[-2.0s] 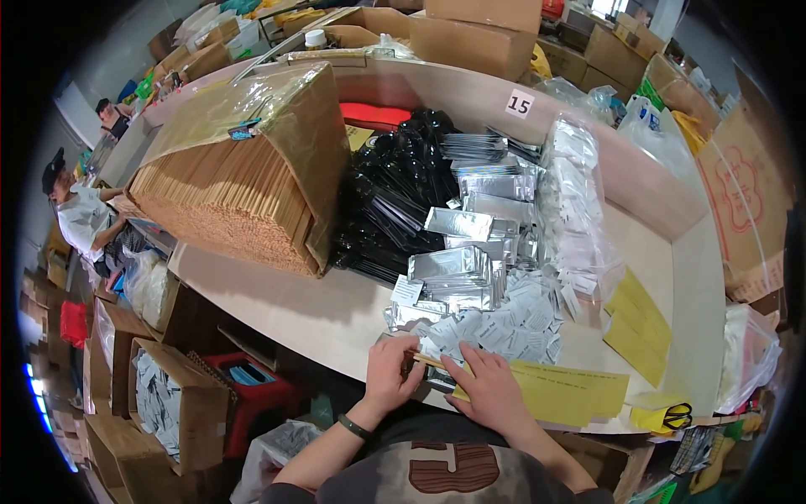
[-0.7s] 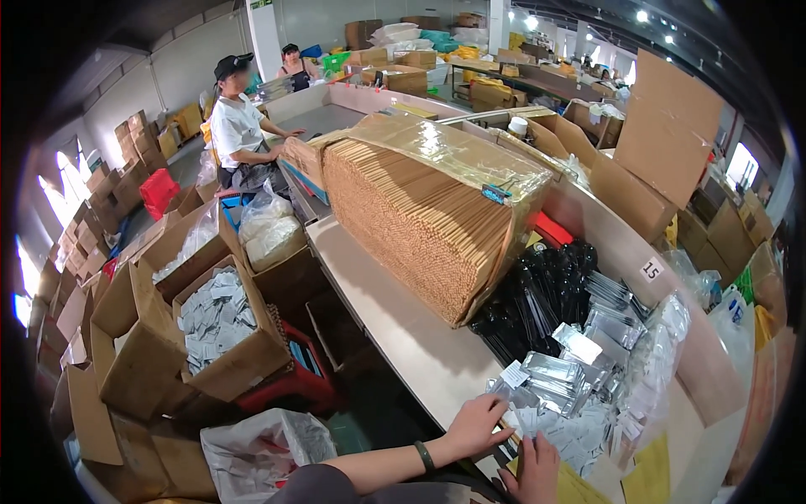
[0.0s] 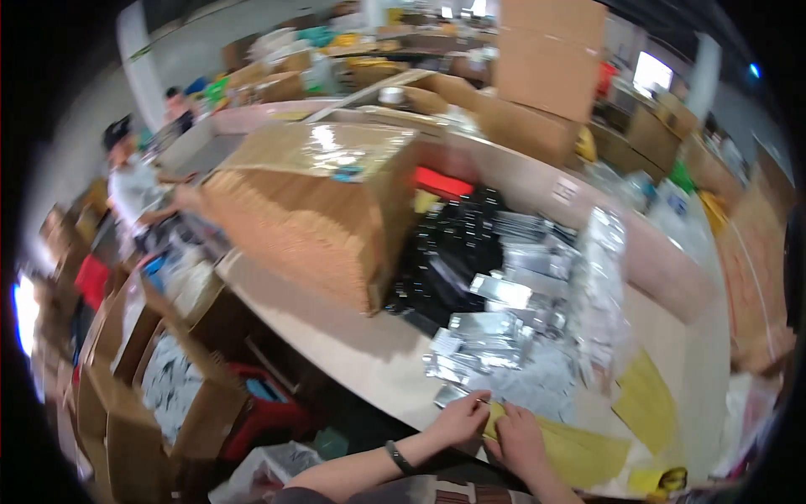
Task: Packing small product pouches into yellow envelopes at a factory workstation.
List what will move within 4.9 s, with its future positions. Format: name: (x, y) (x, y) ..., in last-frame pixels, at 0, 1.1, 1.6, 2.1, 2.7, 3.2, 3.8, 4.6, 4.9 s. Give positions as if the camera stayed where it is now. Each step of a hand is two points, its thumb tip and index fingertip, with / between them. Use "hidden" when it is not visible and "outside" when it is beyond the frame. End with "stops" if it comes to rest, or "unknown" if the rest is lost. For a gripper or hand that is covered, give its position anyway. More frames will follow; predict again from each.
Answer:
shiny metal loading scoop: (453, 399) (509, 442) (496, 414) (475, 424) (458, 417) stops
yellow paper envelope: (557, 445) (648, 398) stops
yellow paper envelope: hidden (587, 445) (583, 440) (549, 437) stops
black plastic spoon: hidden hidden hidden hidden hidden hidden (443, 295) (389, 344) (437, 386)
silver pouch with small white sachets: hidden hidden hidden hidden hidden (501, 304) (422, 361) (458, 397) (468, 397)
left hand: (487, 407)/(488, 396) (460, 473)/(460, 459) (452, 438)/(457, 406) (454, 442)/(474, 401) (391, 350)/(400, 335) (418, 322)/(423, 318) (431, 310)/(425, 304) (394, 355)/(392, 357) (438, 403)/(433, 407)
right hand: (488, 444)/(498, 421) (509, 445)/(530, 437) (515, 435)/(524, 439) (533, 398)/(537, 400) (516, 363)/(514, 364) (523, 324)/(524, 317) (437, 359)/(438, 357) (473, 404)/(475, 400) (483, 413)/(484, 397)

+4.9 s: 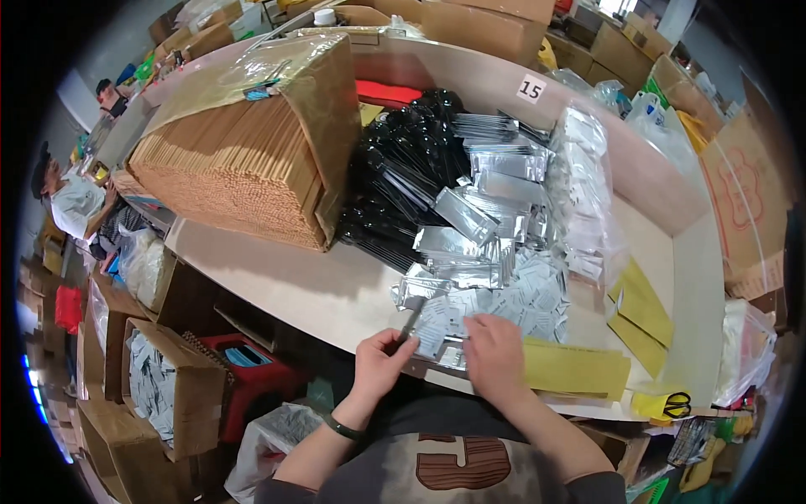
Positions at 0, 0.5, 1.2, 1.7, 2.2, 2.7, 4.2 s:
yellow paper envelope: (554, 367) (554, 367) (554, 367) (554, 367) (569, 377) (553, 370) (549, 361)
pair of wooden chopsticks: hidden hidden hidden hidden (417, 344) (431, 333) hidden
black plastic spoon: (411, 321) (438, 343) hidden hidden (439, 358) hidden hidden
silver pouch with small white sachets: (447, 330) (444, 353) (447, 344) (447, 344) (447, 344) hidden hidden
left hand: (415, 341)/(411, 346) (408, 346)/(418, 329) (282, 125)/(279, 117) (265, 160)/(270, 147) (362, 342)/(366, 340) (421, 337)/(402, 316) (486, 352)/(486, 327)
right hand: (467, 346)/(465, 327) (467, 383)/(468, 365) (475, 377)/(464, 356) (478, 379)/(470, 360) (478, 394)/(466, 370) (472, 385)/(477, 353) (489, 376)/(481, 354)

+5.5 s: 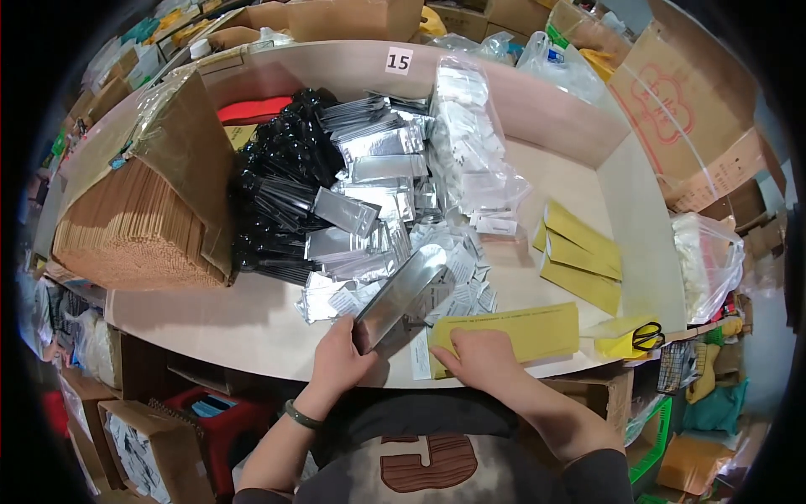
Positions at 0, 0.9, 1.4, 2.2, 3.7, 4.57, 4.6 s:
shiny metal loading scoop: (403, 296) (363, 362) stops
yellow paper envelope: (510, 336) (472, 357) stops
left hand: (371, 351)/(359, 337) (371, 334)/(394, 311) (381, 292)/(403, 267) (374, 305)/(379, 271) (283, 298)/(277, 290) (328, 261)/(318, 264) (323, 262)/(316, 263)
right hand: (436, 353)/(463, 354) (439, 312)/(433, 309) (419, 334)/(417, 332) (413, 327)/(409, 324) (334, 257)/(339, 255) (396, 259)/(394, 258) (400, 261)/(398, 261)

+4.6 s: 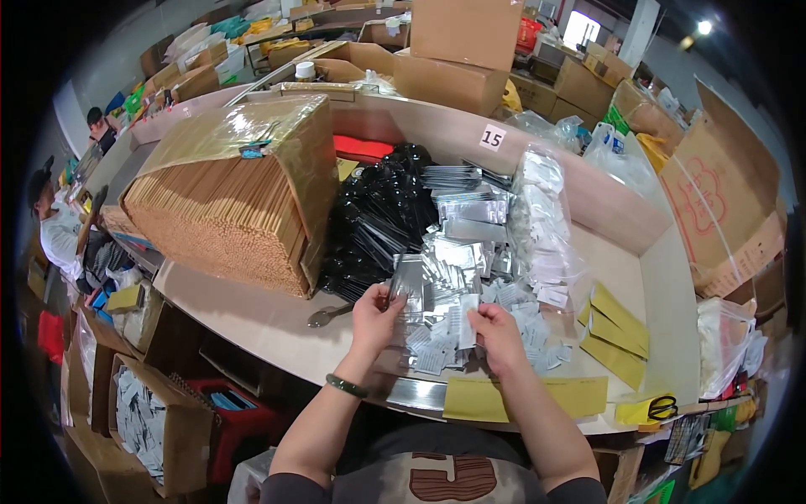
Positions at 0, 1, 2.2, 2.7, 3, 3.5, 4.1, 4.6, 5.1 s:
shiny metal loading scoop: (413, 393) (413, 393) (413, 393) (405, 395) (413, 393) (389, 390) (432, 383) (464, 377) (433, 395)
yellow paper envelope: (523, 397) (524, 389) (525, 396) (522, 397) (526, 400) (523, 388) hidden hidden (623, 329)
pair of wooden chopsticks: hidden hidden (337, 388) (403, 380) (410, 379) hidden hidden hidden hidden
black plastic spoon: (390, 297) hidden (400, 396) (408, 396) hidden hidden hidden hidden hidden
silver foil pouch: (408, 287) (412, 376) (419, 388) hidden hidden hidden hidden hidden hidden
small white sachets: (469, 320) (418, 377) hidden hidden hidden hidden hidden hidden hidden
left hand: (403, 298)/(397, 298) (403, 391)/(402, 381) (319, 388)/(323, 387) (394, 385)/(376, 371) (397, 380)/(379, 369) (408, 407)/(415, 383) (496, 436)/(512, 408) (435, 396)/(435, 375) (412, 411)/(431, 374)
right hand: (470, 312)/(467, 312) (436, 413)/(423, 391) (450, 426)/(435, 408) (440, 422)/(429, 399) (448, 421)/(452, 397) (449, 420)/(437, 404) (498, 407)/(497, 379) (499, 395)/(510, 389) (448, 398)/(452, 396)

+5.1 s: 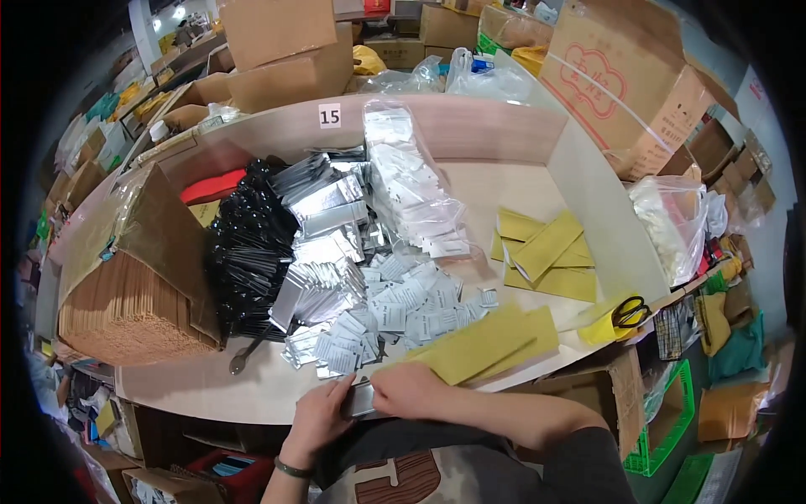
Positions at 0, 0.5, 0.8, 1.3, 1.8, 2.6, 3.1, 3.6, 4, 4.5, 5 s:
shiny metal loading scoop: (360, 399) (344, 398) (335, 400) (335, 400) (335, 400) (335, 400) (335, 400) (335, 400) (335, 400) (335, 400) (346, 392)
yellow paper envelope: (472, 346) (441, 366) (441, 366) (441, 366) (441, 366) (441, 366) (469, 358) (466, 345) (467, 357) (461, 357) (457, 360)
pair of wooden chopsticks: hidden hidden hidden hidden hidden hidden hidden hidden hidden (325, 398) (345, 380)
black plastic spoon: (246, 354) (246, 354) (246, 354) (252, 354) (255, 369) (303, 379) (314, 387) (326, 396) (335, 403) (335, 403) hidden
silver pouch with small white sachets: hidden hidden hidden hidden hidden (319, 389) (341, 392) (345, 390) (348, 389) (348, 389) hidden
left hand: (356, 419)/(353, 378) (320, 414)/(302, 389) (280, 423)/(268, 406) (267, 359)/(260, 348) (267, 386)/(259, 378) (301, 395)/(299, 390) (345, 407)/(336, 402) unknown
right hand: (378, 396)/(384, 390) (446, 264)/(446, 255) (452, 263)/(450, 257) (392, 320)/(388, 311) (312, 313)/(308, 313) (349, 395)/(341, 385) (384, 411)/(361, 393) (349, 413)/(347, 403) (387, 412)/(367, 399) (405, 407)/(376, 399) (394, 402)/(380, 383)

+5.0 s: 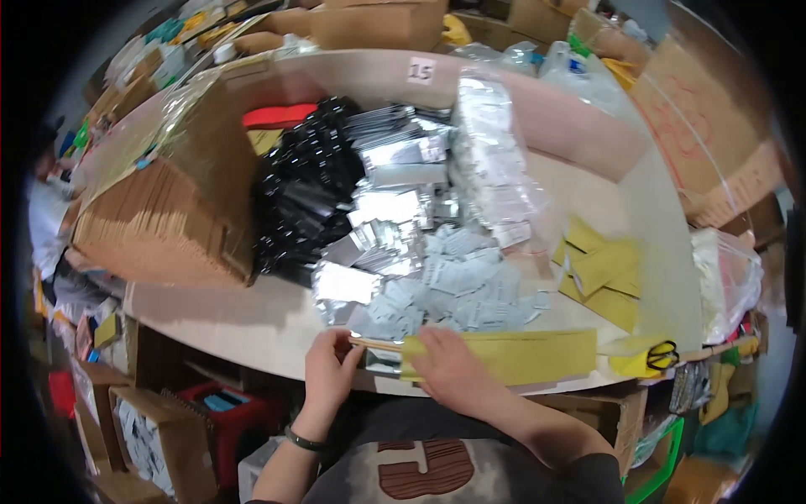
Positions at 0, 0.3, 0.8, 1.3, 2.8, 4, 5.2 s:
shiny metal loading scoop: (382, 359) (386, 367) (368, 344) hidden (388, 367) (374, 364) (374, 364)
yellow paper envelope: (506, 355) (529, 352) (605, 277) (600, 193) (585, 201) stops
yellow paper envelope: hidden hidden (516, 356) (516, 356) (508, 337) (488, 352) (488, 352)
bunch of filled yellow envelopes: (602, 277) (602, 277) (590, 255) (585, 168) stops
small white sachets: hidden hidden hidden hidden hidden (451, 271) (346, 223)
left hand: (363, 351)/(352, 337) (380, 377)/(367, 329) (343, 373)/(333, 349) (348, 371)/(330, 360) (379, 387)/(385, 345) (290, 280)/(290, 263) (292, 276)/(293, 270)
right hand: (424, 380)/(418, 358) (419, 373)/(413, 360) (586, 306)/(591, 257) (578, 197)/(578, 181) (423, 346)/(435, 346) (453, 294)/(457, 287) (370, 245)/(371, 242)

